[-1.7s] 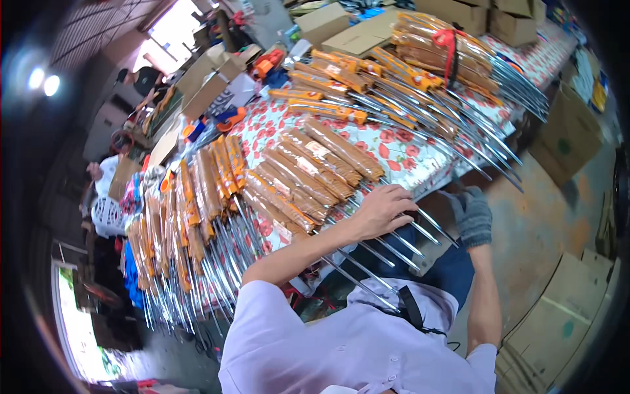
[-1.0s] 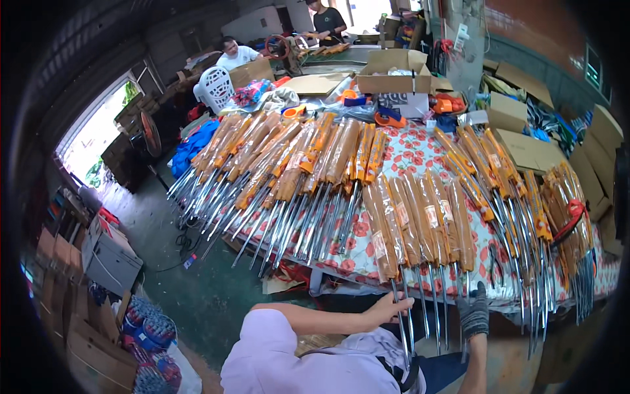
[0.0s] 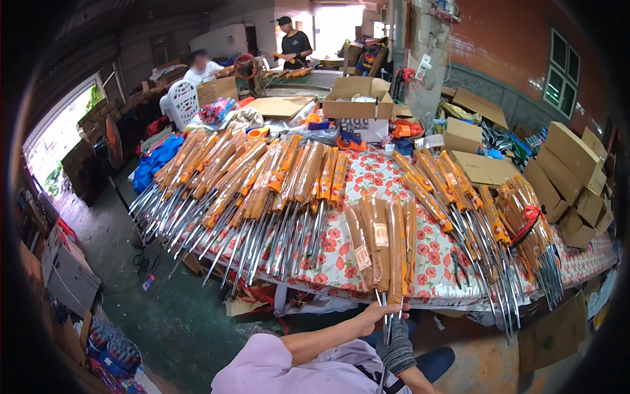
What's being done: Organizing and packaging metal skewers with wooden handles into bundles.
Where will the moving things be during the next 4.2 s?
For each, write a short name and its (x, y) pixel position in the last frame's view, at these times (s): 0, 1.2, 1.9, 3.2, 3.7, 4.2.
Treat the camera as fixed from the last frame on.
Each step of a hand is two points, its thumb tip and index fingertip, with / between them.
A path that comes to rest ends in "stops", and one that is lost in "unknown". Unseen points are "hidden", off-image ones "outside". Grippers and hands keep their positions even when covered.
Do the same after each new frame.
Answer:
bunch of wrapped metal skewers: (384, 271) (231, 176) (230, 175) hidden hidden hidden
left hand: (402, 305)/(405, 302) (237, 201)/(237, 199) (233, 181)/(225, 179) (329, 214)/(335, 199) (431, 223)/(435, 212) (441, 227)/(445, 218)
right hand: (381, 338)/(391, 317) (397, 270)/(407, 255) (400, 277)/(404, 266) (395, 271)/(400, 263) (445, 279)/(450, 275) (449, 277)/(453, 275)

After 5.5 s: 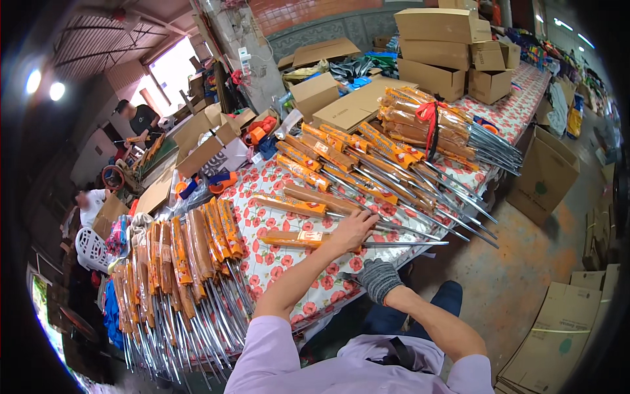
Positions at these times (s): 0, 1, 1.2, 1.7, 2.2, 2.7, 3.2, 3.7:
metal pliers: (352, 279) (354, 272) (355, 270) (356, 272) (405, 289) (395, 304) (423, 307) (438, 302)
orange-wrapped skewer with white label: (345, 243) (345, 243) (345, 243) (345, 243) (354, 253) (350, 251) (364, 258) (362, 266)
orange-wrapped metal skewer: (330, 213) (322, 227) stops
orange-wrapped metal skewer: (333, 187) (332, 193) (337, 192) (356, 210) stops
orange-wrapped metal skewer: (325, 170) (325, 170) (325, 170) (377, 207) stops
left hand: (374, 230)/(377, 218) (350, 200)/(353, 195) (370, 217)/(372, 210) (399, 228)/(400, 221) (346, 243)/(347, 236) (375, 246)/(379, 240) (419, 276)/(423, 270) (419, 287)/(425, 280)
right hand: (368, 281)/(369, 277) (367, 285)/(365, 278) (368, 283)/(366, 277) (368, 281)/(364, 274) (402, 308)/(405, 301) (394, 319)/(398, 311) (408, 318)/(403, 321) (420, 317)/(424, 304)

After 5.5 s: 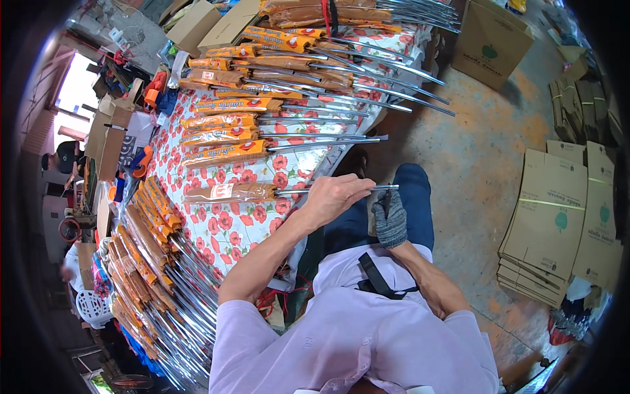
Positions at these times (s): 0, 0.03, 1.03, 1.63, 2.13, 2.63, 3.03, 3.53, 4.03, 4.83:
metal pliers: (387, 200) (386, 199) (392, 184) (381, 186) (379, 186) (380, 186) (380, 187) (378, 187) (378, 188) (390, 177)
orange-wrapped skewer with white label: (282, 192) (281, 191) (266, 223) stops
orange-wrapped metal skewer: (276, 148) (276, 148) (277, 160) (278, 175) (277, 178) (276, 178) (276, 180) (275, 180) (275, 183) (270, 199)
orange-wrapped metal skewer: (266, 135) (266, 135) (266, 135) (266, 135) (266, 135) (266, 135) (266, 135) (266, 135) (266, 135) (274, 151)
left hand: (365, 193)/(372, 184) (365, 193)/(372, 184) (339, 163)/(337, 156) (344, 177)/(340, 168) (348, 177)/(348, 168) (348, 178)/(348, 170) (348, 179)/(348, 169) (348, 179)/(348, 170) (348, 180)/(349, 171) (320, 155)/(322, 146)
right hand: (375, 204)/(379, 194) (375, 204)/(380, 194) (381, 193)/(384, 182) (370, 194)/(374, 180) (370, 192)/(374, 177) (371, 191)/(374, 176) (369, 194)/(373, 175) (367, 192)/(372, 174) (366, 193)/(371, 182) (379, 189)/(381, 178)

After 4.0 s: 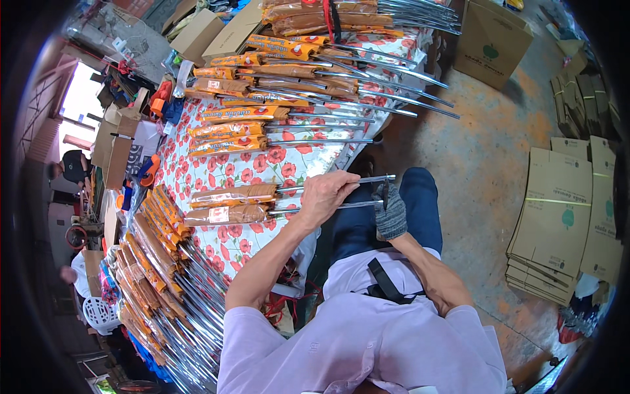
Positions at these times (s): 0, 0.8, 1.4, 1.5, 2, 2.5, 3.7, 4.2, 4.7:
metal pliers: (385, 193) (397, 182) (390, 183) (389, 185) (389, 188) (392, 189) (389, 192) stops
orange-wrapped metal skewer: (283, 190) (278, 207) stops
orange-wrapped metal skewer: (273, 143) (282, 159) (288, 178) (288, 179) (286, 181) stops
left hand: (356, 186)/(356, 177) (327, 162)/(328, 152) (340, 175)/(340, 167) (340, 176)/(340, 169) (338, 181)/(340, 172) (347, 182)/(350, 173) (344, 182)/(346, 177) stops
right hand: (374, 198)/(378, 187) (386, 194)/(387, 183) (378, 191)/(382, 178) (378, 192)/(382, 178) (377, 193)/(380, 178) (379, 193)/(380, 180) stops

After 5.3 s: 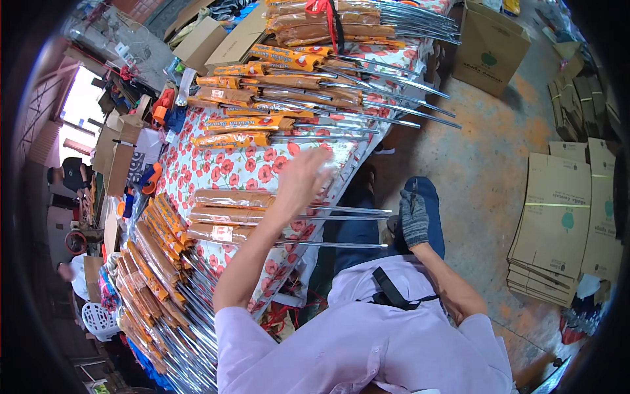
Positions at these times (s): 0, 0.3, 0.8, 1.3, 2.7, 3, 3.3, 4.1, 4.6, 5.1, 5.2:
metal pliers: (411, 202) (400, 191) (400, 191) (397, 193) (396, 199) (397, 198) (396, 198) (394, 198) (426, 174) (397, 178) (399, 191)
orange-wrapped metal skewer: (276, 138) (286, 151) (301, 173) (301, 180) (299, 182) (298, 183) (298, 183) (296, 184) (294, 188) (281, 193) (284, 200)
left hand: (331, 171)/(330, 160) (331, 156)/(332, 147) (355, 177)/(355, 170) (355, 183)/(353, 177) (360, 187)/(361, 180) (360, 188)/(361, 181) (361, 189)/(362, 181) (360, 189)/(361, 182) (358, 193)/(357, 184) (339, 203)/(339, 194) (342, 210)/(342, 201)
right hand: (401, 203)/(402, 192) (389, 200)/(389, 190) (387, 199)/(393, 184) (385, 199)/(393, 184) (385, 201)/(389, 188) (385, 201)/(392, 186) (385, 202)/(390, 185) (383, 201)/(386, 191) (411, 183)/(406, 175) (382, 193)/(375, 195) (385, 204)/(378, 207)

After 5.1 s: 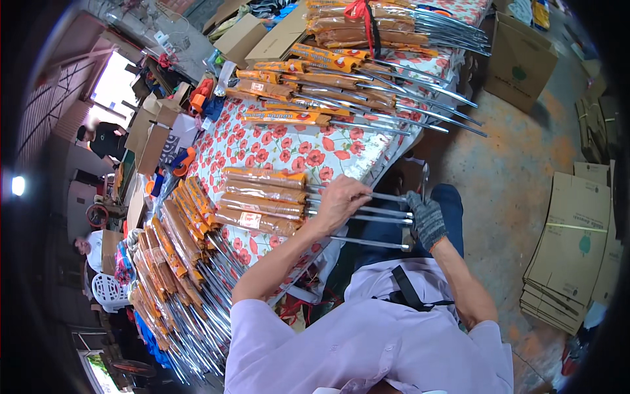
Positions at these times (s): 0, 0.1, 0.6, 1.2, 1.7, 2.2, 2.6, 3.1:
metal pliers: (424, 181) (426, 194) (437, 189) (427, 194) (445, 177) (455, 173) (460, 175) (442, 206)
orange-wrapped metal skewer: (333, 121) (333, 121) (333, 129) (342, 169) stops
left hand: (368, 199)/(368, 191) (370, 206)/(370, 197) (375, 143)/(376, 135) (400, 178)/(400, 171) (400, 188)/(399, 178) (356, 178)/(355, 168) (362, 177)/(363, 166) (415, 187)/(417, 181)
right hand: (409, 194)/(403, 196) (411, 205)/(404, 208) (424, 196)/(423, 185) (416, 206)/(419, 193) (419, 188)/(416, 181) (429, 181)/(424, 174) (432, 182)/(429, 175) (428, 213)/(436, 197)

